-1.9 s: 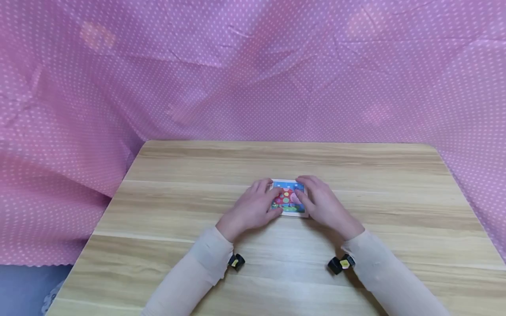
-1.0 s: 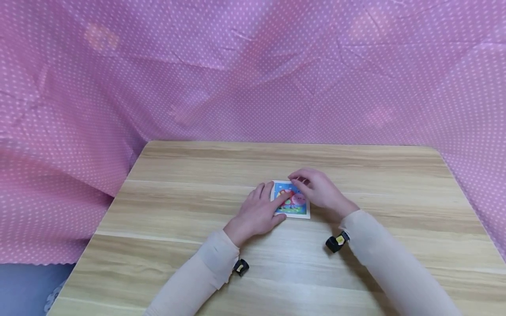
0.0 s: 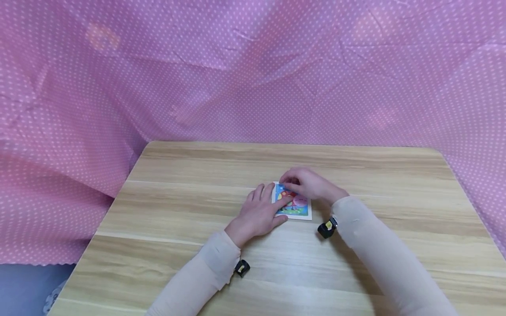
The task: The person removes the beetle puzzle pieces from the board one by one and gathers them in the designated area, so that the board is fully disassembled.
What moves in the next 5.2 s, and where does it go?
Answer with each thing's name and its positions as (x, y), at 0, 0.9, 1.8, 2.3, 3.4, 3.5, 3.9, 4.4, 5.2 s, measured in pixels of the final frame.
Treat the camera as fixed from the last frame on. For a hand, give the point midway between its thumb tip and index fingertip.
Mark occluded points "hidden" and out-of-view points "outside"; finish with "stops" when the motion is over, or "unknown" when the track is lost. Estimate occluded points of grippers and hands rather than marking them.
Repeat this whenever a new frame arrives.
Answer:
blue corner puzzle piece with yellow spot: (281, 189) (281, 189) (281, 189) (281, 189) (280, 189) (280, 189) (280, 188) (281, 188) (290, 183)
right hand: (278, 185) (276, 188) (275, 189) (275, 187) (276, 186) (276, 186) (276, 185) (276, 184) (287, 178)

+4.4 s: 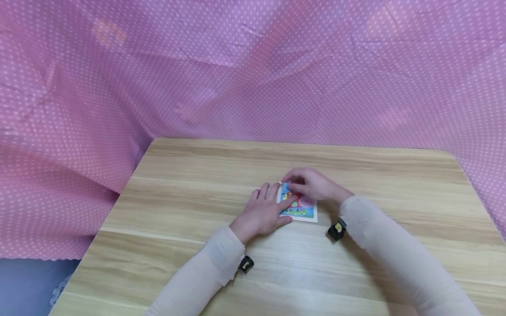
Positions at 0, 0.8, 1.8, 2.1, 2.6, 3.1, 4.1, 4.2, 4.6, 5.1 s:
blue corner puzzle piece with yellow spot: (286, 188) (296, 183) (316, 178) (323, 178) (326, 177) stops
right hand: (281, 184) (293, 178) (313, 173) (319, 174) (323, 172) (321, 170) (321, 174) (318, 175) (309, 178) (295, 181)

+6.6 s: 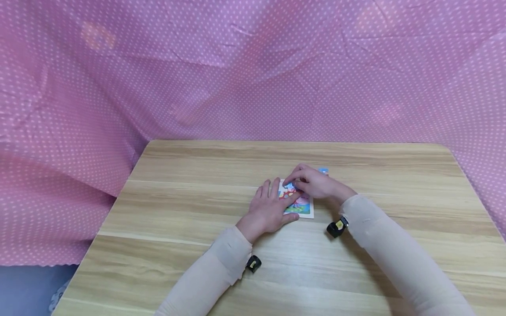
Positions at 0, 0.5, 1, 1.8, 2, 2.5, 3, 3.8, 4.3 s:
blue edge puzzle piece with red tips: (290, 186) (291, 185) (295, 180) (313, 175) (317, 174) (329, 173) (336, 173) stops
right hand: (285, 184) (286, 181) (291, 176) (310, 172) (314, 171) (325, 169) (333, 168) (332, 168) (330, 171)

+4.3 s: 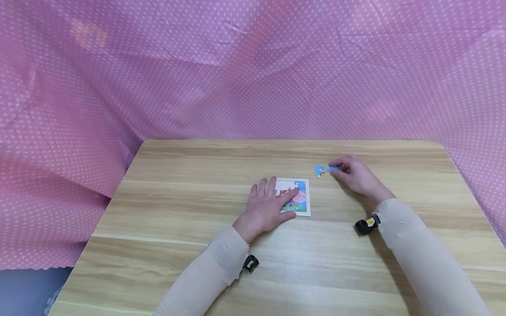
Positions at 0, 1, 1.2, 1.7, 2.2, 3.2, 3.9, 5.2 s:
right hand: (327, 168) (329, 167) (327, 166) (316, 171) (301, 180) (293, 189) (293, 188) (295, 183)

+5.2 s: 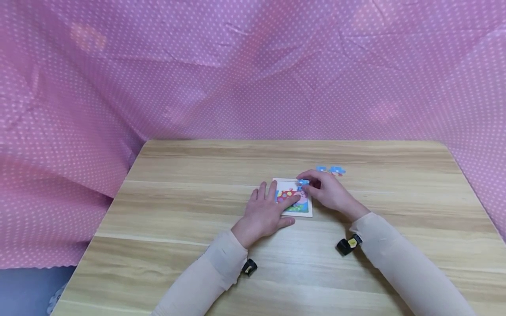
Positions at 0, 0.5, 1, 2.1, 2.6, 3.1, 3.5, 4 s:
blue corner puzzle piece with white dots: (303, 184) (307, 183) (313, 183) (339, 178) (349, 175) (353, 172) stops
right hand: (296, 183) (300, 182) (306, 181) (330, 174) (343, 172) stops

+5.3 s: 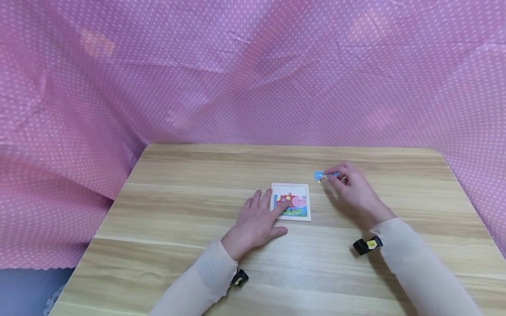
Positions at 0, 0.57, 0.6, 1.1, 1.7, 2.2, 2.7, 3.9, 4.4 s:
right hand: (323, 176) (298, 185) (297, 185) (284, 189) (280, 194) (280, 195) (279, 195) (280, 192) (285, 188)

